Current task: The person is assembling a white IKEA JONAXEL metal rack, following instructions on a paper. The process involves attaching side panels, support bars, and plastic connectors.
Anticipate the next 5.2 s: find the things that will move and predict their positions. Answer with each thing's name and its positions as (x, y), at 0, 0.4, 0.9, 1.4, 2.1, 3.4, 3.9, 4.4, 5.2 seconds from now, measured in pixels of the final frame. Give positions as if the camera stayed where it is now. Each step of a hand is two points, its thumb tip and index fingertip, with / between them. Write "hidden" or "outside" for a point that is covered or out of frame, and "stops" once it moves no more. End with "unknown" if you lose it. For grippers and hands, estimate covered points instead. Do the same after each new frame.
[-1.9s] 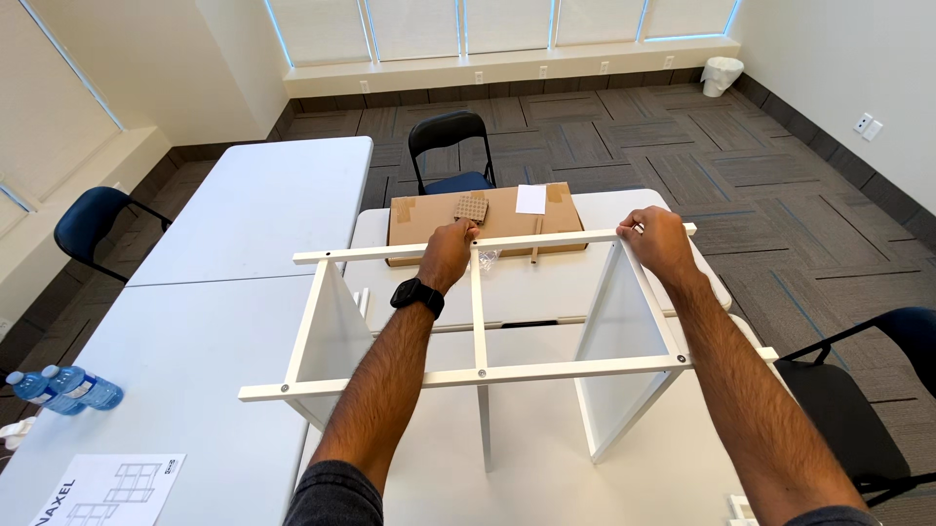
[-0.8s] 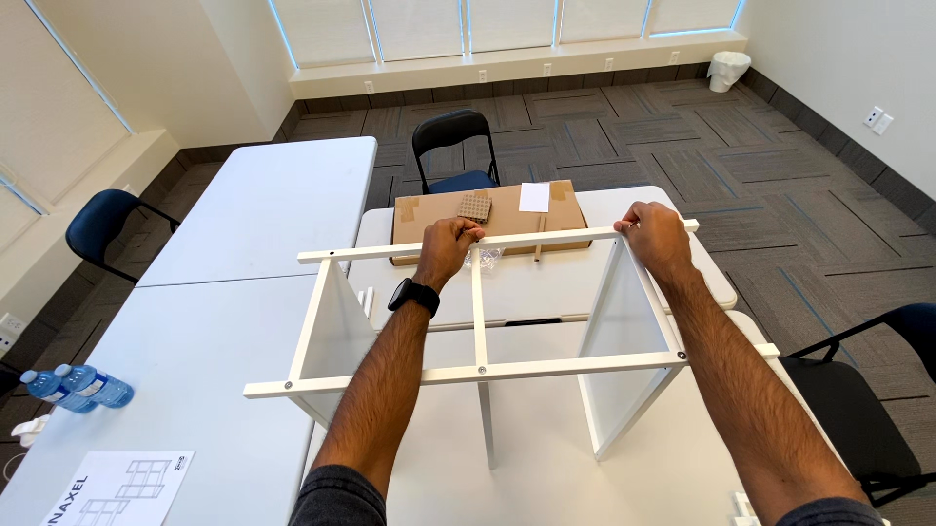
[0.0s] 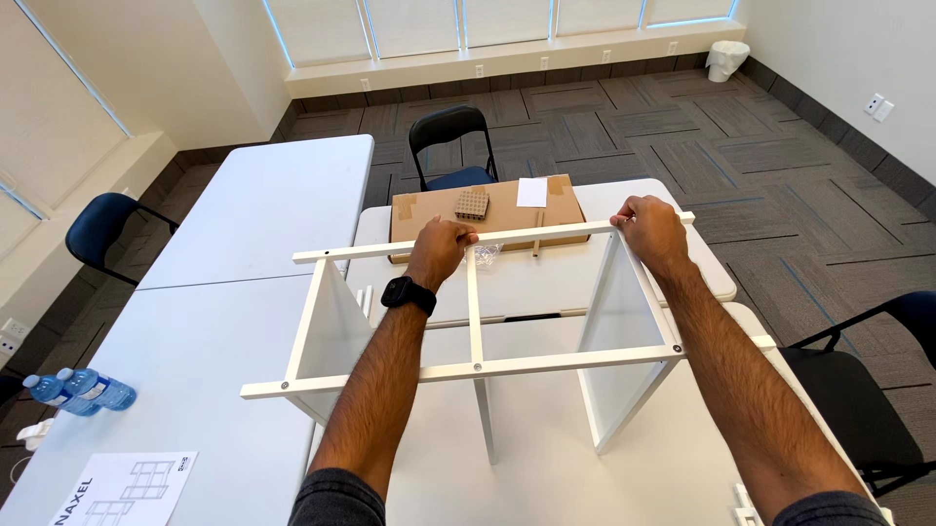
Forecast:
small metal Allen key: (626, 218) (629, 218) (628, 218) (629, 218) (624, 217) (628, 213) (616, 211) (479, 229) (469, 230)
left hand: (478, 235)/(477, 233) (467, 237)/(474, 244) (475, 234)/(479, 233) (475, 240)/(480, 243) (482, 234)/(485, 233) (477, 236)/(476, 237) (476, 232)/(480, 233) (431, 219)/(441, 222) (455, 244)/(446, 244)
right hand: (616, 219)/(621, 221) (618, 219)/(620, 221) (617, 221)/(619, 221) (619, 220)/(619, 219) (617, 216)/(619, 220) (627, 211)/(623, 211) (605, 210)/(600, 205) (482, 241)/(479, 232) (468, 235)/(466, 237)

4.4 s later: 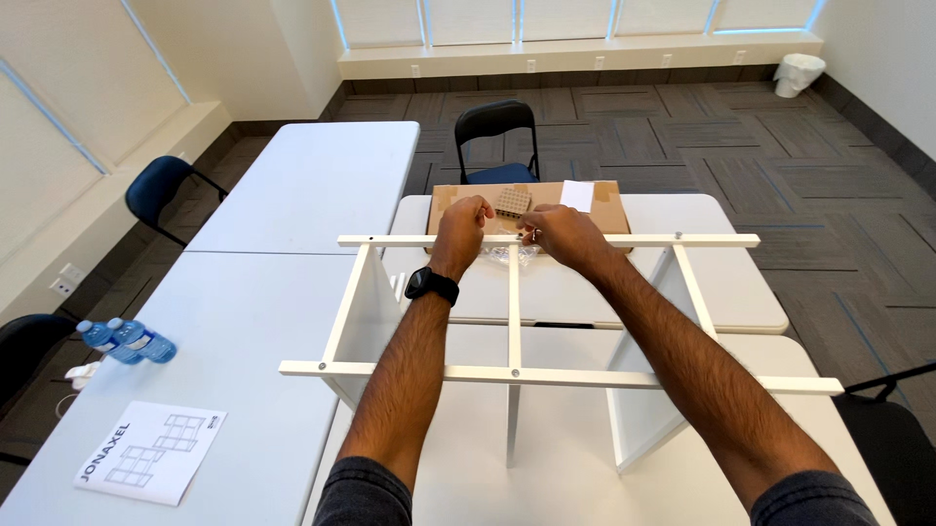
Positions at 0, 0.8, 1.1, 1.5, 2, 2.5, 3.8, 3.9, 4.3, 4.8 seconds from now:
left hand: (479, 214)/(490, 218) (500, 242)/(490, 241) (501, 240)/(491, 241) (499, 238)/(490, 241) (500, 241)/(490, 244) (523, 258)/(493, 252) (492, 249)/(484, 242) stops

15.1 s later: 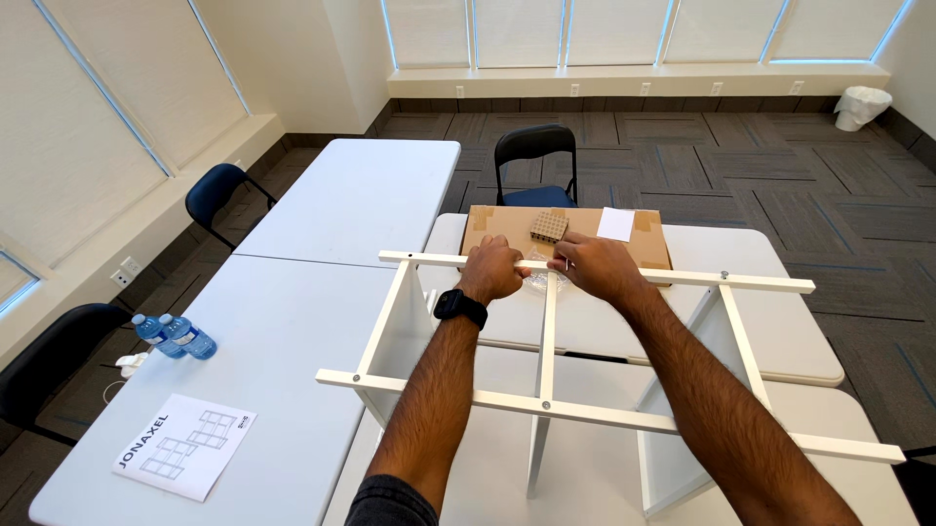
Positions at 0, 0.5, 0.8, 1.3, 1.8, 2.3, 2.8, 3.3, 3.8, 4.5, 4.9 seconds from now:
small metal Allen key: (565, 263) (650, 249) (738, 275) (737, 275) (738, 272) (737, 272) (737, 271) (733, 271) (737, 278) (737, 272) (731, 269)
left hand: (530, 269)/(522, 267) (531, 269)/(523, 264) (534, 266)/(527, 265) (534, 265)/(527, 263) (534, 263)/(527, 262) (533, 263)/(525, 262) (535, 264)/(527, 261) (534, 263)/(526, 261) (582, 259)/(572, 248) (647, 273)/(632, 263) (648, 273)/(634, 263)
right hand: (552, 264)/(561, 261) (631, 248)/(633, 241) (735, 277)/(722, 275) (739, 276)/(726, 275) (741, 273)/(730, 271) (735, 271)/(728, 270) (738, 273)/(726, 272) (723, 266)/(730, 272) (738, 282)/(718, 269) (733, 271)/(721, 269) (733, 271)/(727, 271)

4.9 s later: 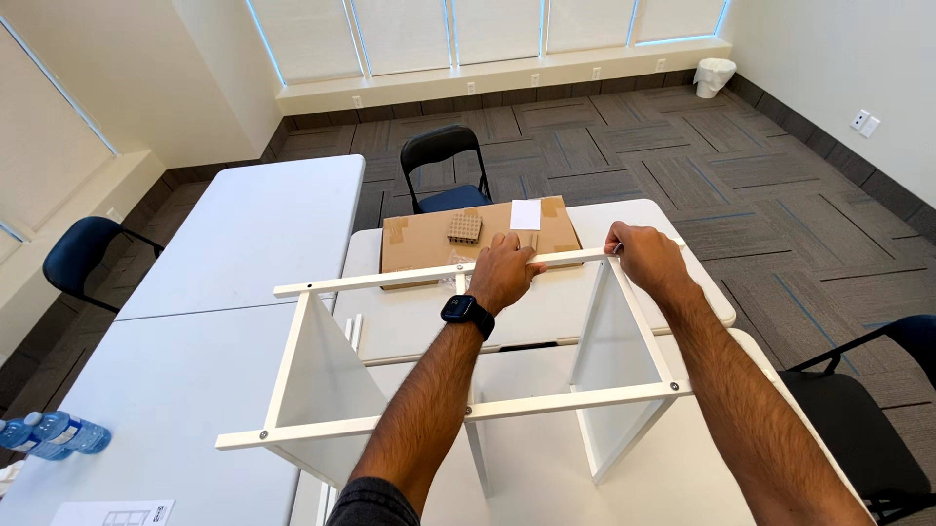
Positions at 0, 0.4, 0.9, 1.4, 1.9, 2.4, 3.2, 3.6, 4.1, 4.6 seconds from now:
right hand: (618, 248)/(613, 250) (616, 244)/(617, 247) (625, 248)/(616, 250) (614, 249)/(617, 249) (629, 254)/(624, 252) (622, 248)/(619, 246) (628, 229)/(637, 237) (617, 236)/(624, 241) (618, 242)/(618, 240) (612, 234)/(609, 247)

